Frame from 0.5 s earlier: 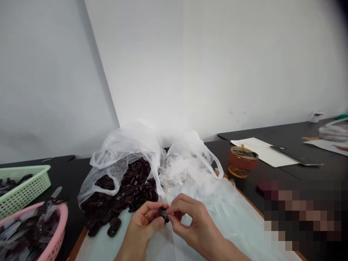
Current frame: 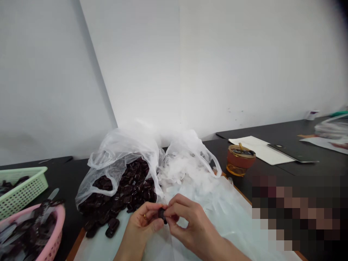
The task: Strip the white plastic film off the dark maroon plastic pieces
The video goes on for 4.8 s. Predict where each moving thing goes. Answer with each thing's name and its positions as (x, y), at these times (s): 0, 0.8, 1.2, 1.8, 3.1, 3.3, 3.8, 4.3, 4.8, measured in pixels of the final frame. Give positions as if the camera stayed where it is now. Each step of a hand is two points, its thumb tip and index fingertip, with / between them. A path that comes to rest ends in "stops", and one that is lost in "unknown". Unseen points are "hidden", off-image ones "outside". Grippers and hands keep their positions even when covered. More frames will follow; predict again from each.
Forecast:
translucent white plastic strip: hidden hidden hidden hidden hidden (177, 211) (165, 213) (170, 217) (175, 200)
left hand: (165, 219)/(162, 208) (160, 210)/(155, 200) (152, 207)/(147, 203) (155, 208)/(150, 206) unknown
right hand: (170, 219)/(163, 223) (163, 230)/(161, 215) (160, 240)/(160, 198) (165, 227)/(157, 216) (181, 215)/(175, 215) (184, 211)/(179, 218) (168, 198)/(168, 207) (175, 195)/(175, 207) (174, 194)/(175, 195)

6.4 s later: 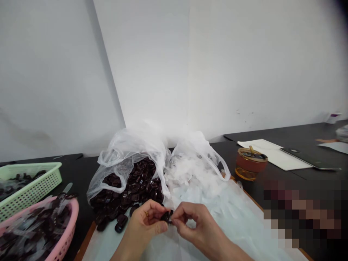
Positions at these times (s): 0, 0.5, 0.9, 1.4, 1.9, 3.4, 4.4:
dark maroon plastic piece: (166, 216) (165, 224) (171, 220) (166, 217) (168, 215) stops
left hand: (170, 226)/(164, 214) (172, 237)/(167, 205) (171, 222)/(165, 207) (166, 217)/(161, 206) (173, 229)/(167, 219) (170, 218)/(161, 210) (173, 223)/(163, 214)
right hand: (176, 221)/(173, 225) (172, 227)/(160, 224) (167, 231)/(167, 222) (169, 222)/(170, 226) (174, 220)/(176, 228) (174, 222)/(166, 219) (178, 221)/(167, 224)

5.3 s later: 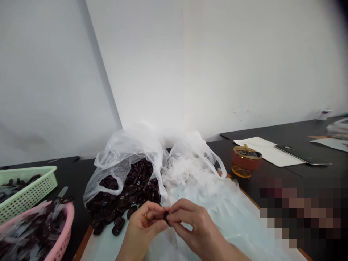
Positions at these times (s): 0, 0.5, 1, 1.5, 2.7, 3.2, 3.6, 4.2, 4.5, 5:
dark maroon plastic piece: hidden hidden hidden (157, 220) (157, 220) (156, 214) (160, 213) (165, 215) stops
translucent white plastic strip: hidden hidden hidden hidden (183, 195) (172, 211) (168, 211) (175, 214) stops
left hand: (169, 221)/(162, 213) (164, 213)/(156, 205) (165, 213)/(164, 210) unknown
right hand: (171, 221)/(165, 227) (172, 231)/(165, 218) (172, 227)/(167, 217) (192, 211)/(186, 208) (182, 192)/(184, 194) (172, 215)/(172, 211) (172, 214)/(169, 216) (175, 215)/(170, 221) (176, 214)/(171, 219) (176, 214)/(172, 218)

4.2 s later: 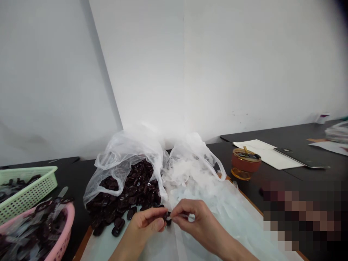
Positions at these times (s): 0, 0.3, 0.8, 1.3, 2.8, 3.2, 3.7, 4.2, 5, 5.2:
left hand: (165, 218)/(167, 210) (168, 221)/(168, 211) (166, 219)/(167, 210) (167, 217)/(169, 210) (167, 217)/(168, 215) (166, 217)/(168, 214) (168, 225)/(166, 210) (169, 224)/(168, 211) (164, 225)/(170, 230) (160, 227)/(169, 231)
right hand: (175, 217)/(170, 222) (176, 215)/(171, 220) (176, 215)/(172, 220) (175, 215)/(172, 219) (176, 217)/(173, 223) (175, 220)/(170, 227) (170, 221)/(175, 223) (170, 226)/(174, 220) (169, 227)/(173, 220) (168, 235)/(168, 220)

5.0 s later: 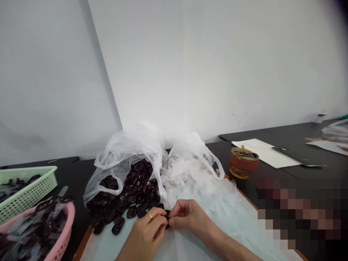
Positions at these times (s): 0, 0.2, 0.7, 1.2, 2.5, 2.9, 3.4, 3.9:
translucent white plastic strip: (172, 218) (173, 218) (171, 220) (171, 211) (167, 216) (169, 218) (170, 211) (167, 214)
left hand: (163, 223)/(170, 227) (159, 225)/(168, 228) (160, 224)/(165, 229) (168, 224)/(164, 206) (168, 219)/(170, 217) (171, 224)/(169, 222) (170, 221)/(166, 218) (171, 221)/(163, 216)
right hand: (168, 224)/(172, 218) (167, 232)/(168, 218) (171, 231)/(166, 223) (170, 217)/(171, 211) (167, 216)/(172, 217) (169, 211)/(172, 216) (171, 204)/(175, 207) (163, 225)/(168, 217)

